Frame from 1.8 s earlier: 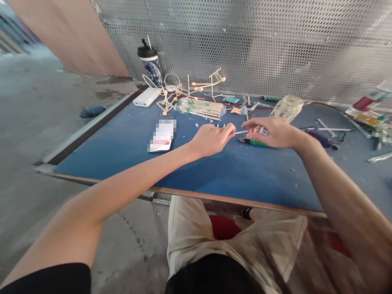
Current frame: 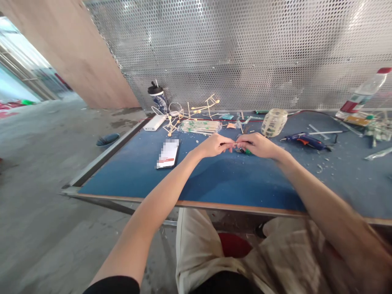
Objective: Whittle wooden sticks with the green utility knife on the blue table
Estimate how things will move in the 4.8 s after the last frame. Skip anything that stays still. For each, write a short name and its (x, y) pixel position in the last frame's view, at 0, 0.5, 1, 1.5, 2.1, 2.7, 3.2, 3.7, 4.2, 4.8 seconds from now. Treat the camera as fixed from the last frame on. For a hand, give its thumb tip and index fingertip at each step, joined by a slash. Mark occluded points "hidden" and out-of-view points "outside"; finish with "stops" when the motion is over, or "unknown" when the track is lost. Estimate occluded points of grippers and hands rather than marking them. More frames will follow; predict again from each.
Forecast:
green utility knife: (247, 152) (247, 152) (247, 152) (247, 152) (247, 152) (247, 152) (254, 150) (256, 123) (252, 136) (247, 140)
short wooden stick: (235, 144) (236, 143) (235, 141) (235, 139) (236, 142) (224, 139) (206, 119) (224, 130) (232, 145) (233, 149)
left hand: (232, 145)/(234, 153) (233, 146)/(233, 153) (233, 143)/(234, 144) (233, 140)/(233, 141) (235, 143)/(235, 150) (233, 139)/(236, 143) (213, 117)/(217, 117) (226, 129)/(229, 130) (237, 147)/(235, 146) (236, 153)/(236, 150)
right hand: (241, 144)/(237, 149) (241, 145)/(238, 150) (239, 142)/(236, 144) (238, 141)/(235, 146) (241, 142)/(238, 147) (247, 133)/(243, 119) (251, 155)/(251, 150) (256, 126)/(251, 123) (244, 142)/(242, 134) (239, 141)/(238, 137)

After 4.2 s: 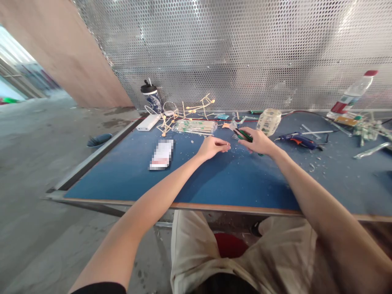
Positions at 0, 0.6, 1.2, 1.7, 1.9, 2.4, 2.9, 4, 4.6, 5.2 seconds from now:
green utility knife: (247, 136) (242, 140) (242, 146) (241, 147) (241, 147) (242, 147) (242, 147) (242, 147) (242, 147) (244, 144)
left hand: (232, 148)/(230, 146) (231, 153)/(232, 151) (230, 153)/(231, 151) (231, 153)/(225, 155) (230, 153)/(224, 156) (230, 153)/(224, 156) (230, 153)/(226, 156) (230, 153)/(230, 154) (230, 153)/(228, 155) (228, 152)/(231, 152)
right hand: (239, 142)/(237, 134) (235, 141)/(233, 137) (230, 149)/(233, 143) (230, 149)/(233, 145) (230, 149)/(233, 146) (230, 149)/(233, 145) (230, 149)/(234, 145) (230, 148)/(234, 146) (230, 149)/(233, 145) (232, 145)/(235, 141)

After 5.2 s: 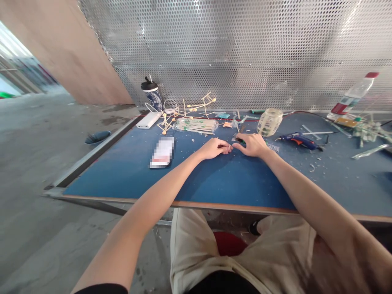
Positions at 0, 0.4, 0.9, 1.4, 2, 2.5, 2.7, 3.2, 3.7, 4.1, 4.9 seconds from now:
green utility knife: (245, 143) (244, 146) (246, 142) (249, 136) (252, 137) (248, 131) (245, 133) (244, 136) (244, 137) (249, 135) (245, 135)
short wooden stick: (230, 147) (229, 146) (231, 146) (232, 136) (234, 135) (234, 137) stops
left hand: (229, 151)/(232, 151) (229, 151)/(230, 153) (230, 147)/(232, 151) (230, 138)/(234, 137) (230, 137)/(235, 135) (230, 141)/(235, 137) (230, 141)/(235, 138) (232, 143)/(234, 139) stops
right hand: (233, 144)/(236, 140) (231, 147)/(235, 144) (234, 143)/(237, 141) (236, 139)/(234, 131) (239, 137)/(238, 135) (233, 140)/(239, 126) (233, 141)/(235, 129) (233, 142)/(237, 136) (234, 140)/(237, 138) (240, 137)/(240, 135) (234, 141)/(238, 135)

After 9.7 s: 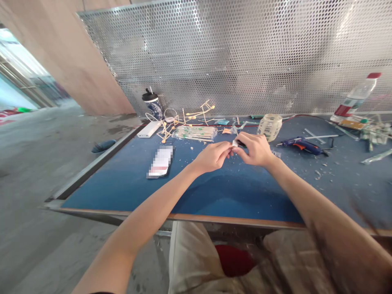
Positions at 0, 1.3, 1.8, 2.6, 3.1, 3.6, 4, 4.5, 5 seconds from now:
left hand: (229, 150)/(230, 156) (231, 151)/(231, 156) (231, 152)/(233, 157) (234, 152)/(232, 157) (233, 150)/(233, 153) (233, 150)/(236, 148) (231, 150)/(234, 149) stops

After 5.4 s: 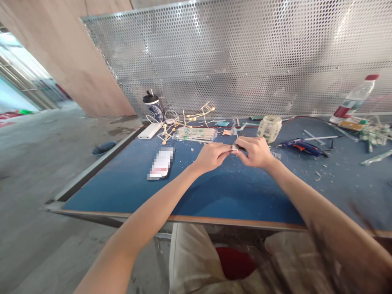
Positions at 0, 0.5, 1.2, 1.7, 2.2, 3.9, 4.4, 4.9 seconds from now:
short wooden stick: (233, 149) (234, 148) (232, 147) (232, 144) (216, 136) (211, 140) (207, 146) (209, 150)
left hand: (231, 151)/(233, 153) (231, 152)/(235, 149) (231, 149)/(233, 149) (230, 147)/(232, 144) (219, 137)/(220, 137) (215, 141)/(215, 142) (210, 150)/(207, 149) (211, 158)/(213, 149)

